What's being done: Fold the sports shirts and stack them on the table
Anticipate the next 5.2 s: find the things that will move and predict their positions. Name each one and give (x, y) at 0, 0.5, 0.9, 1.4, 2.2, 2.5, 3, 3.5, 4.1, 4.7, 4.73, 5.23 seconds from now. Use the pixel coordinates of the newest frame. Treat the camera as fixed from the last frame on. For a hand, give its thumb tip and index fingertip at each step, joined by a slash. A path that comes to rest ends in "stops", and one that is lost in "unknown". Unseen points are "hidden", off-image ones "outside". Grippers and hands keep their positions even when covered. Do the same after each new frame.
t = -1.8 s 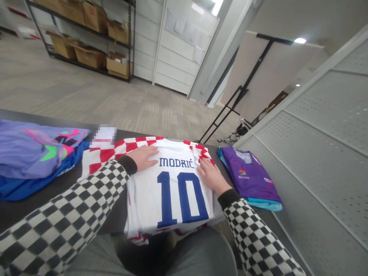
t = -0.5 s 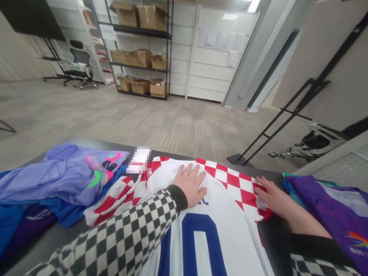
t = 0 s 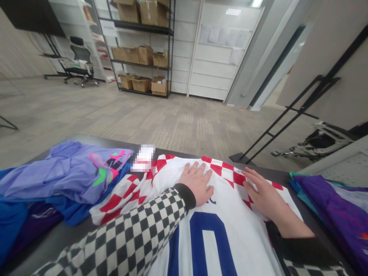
left hand: (213, 187)/(210, 171) (219, 192)/(213, 174) (221, 190)/(216, 171) (138, 197)/(140, 183) (125, 195)/(129, 182) (116, 186)/(118, 175) (150, 165)/(138, 149) (138, 162)/(131, 151) (112, 191)/(106, 198) (102, 185)/(102, 172) (104, 186)/(105, 172) (123, 195)/(123, 183)
right hand: (244, 181)/(239, 173) (252, 182)/(254, 174) (231, 183)/(231, 171) (236, 182)/(236, 171) stops

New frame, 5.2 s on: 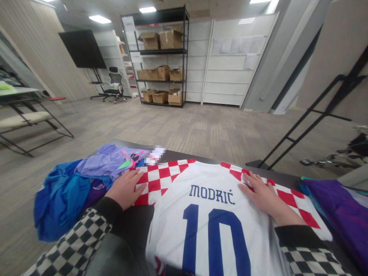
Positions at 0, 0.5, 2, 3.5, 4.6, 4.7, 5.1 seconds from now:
left hand: (143, 183)/(143, 176) (128, 177)/(124, 183) (159, 168)/(156, 156) (182, 157)/(182, 155) (194, 178)/(193, 178) stops
right hand: (241, 183)/(243, 174) (243, 182)/(244, 174) (245, 180)/(243, 172) (224, 182)/(225, 184) (171, 238)/(174, 252) (173, 239)/(177, 251) (154, 254)/(165, 260)

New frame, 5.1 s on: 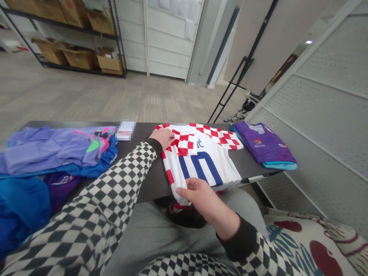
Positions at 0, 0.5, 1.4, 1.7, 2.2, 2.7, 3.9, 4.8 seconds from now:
left hand: (174, 139)/(173, 140) (173, 138)/(172, 140) (188, 145)/(185, 148) (190, 143)/(186, 146) (186, 151)/(186, 149) (187, 158)/(189, 147) (174, 139)/(172, 129) (175, 142)/(174, 134)
right hand: (173, 188)/(179, 190) (187, 217)/(185, 206) (189, 199)/(185, 203) (190, 200)/(188, 205) (195, 196)/(190, 199) (210, 197)/(205, 201) (219, 140)/(218, 137) (234, 126)/(236, 129)

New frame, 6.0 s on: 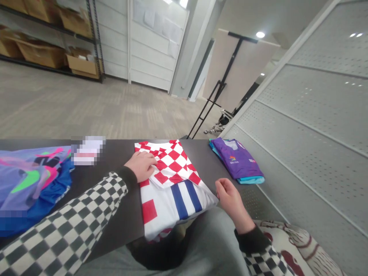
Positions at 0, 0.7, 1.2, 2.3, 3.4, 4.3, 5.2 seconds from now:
white and red checkered jersey: (171, 186) (167, 182) (166, 188) (163, 188) (162, 184) (162, 186) (159, 190)
left hand: (151, 167)/(154, 167) (203, 205)/(202, 205) (184, 171)/(178, 168) (167, 157)/(165, 149) (144, 154)/(146, 147) (140, 152)/(142, 148) (134, 142)/(132, 142)
right hand: (216, 181)/(214, 184) (222, 212)/(216, 210) (202, 230)/(200, 224) (207, 207)/(201, 202) (175, 150)/(174, 144) (173, 151)/(171, 145) (177, 142)/(177, 142)

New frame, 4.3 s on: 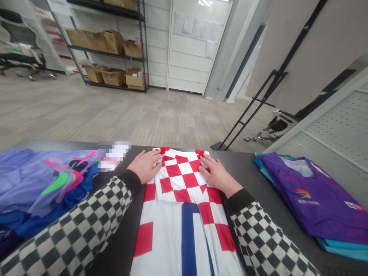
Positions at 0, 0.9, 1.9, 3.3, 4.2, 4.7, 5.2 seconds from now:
white and red checkered jersey: (183, 209) (179, 212) (181, 221) (179, 217) (178, 227) (182, 275) (184, 210)
left hand: (160, 164)/(165, 158) (156, 151)/(155, 151) outside outside outside outside unknown
right hand: (200, 167)/(197, 158) (206, 155)/(206, 154) outside/(233, 275) outside/(211, 270) outside outside (245, 223)/(241, 220)

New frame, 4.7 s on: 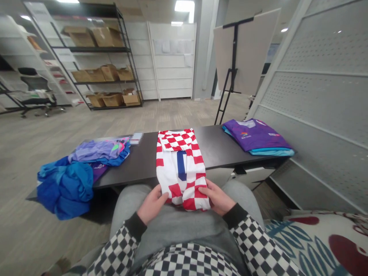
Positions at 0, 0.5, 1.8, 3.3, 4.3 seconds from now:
white and red checkered jersey: (180, 164) (179, 148) (174, 144) (181, 157) (179, 147)
right hand: (198, 187)/(194, 180) (201, 138)/(201, 140) (205, 149)/(199, 153) (189, 129)/(189, 126) (200, 171)/(194, 162)

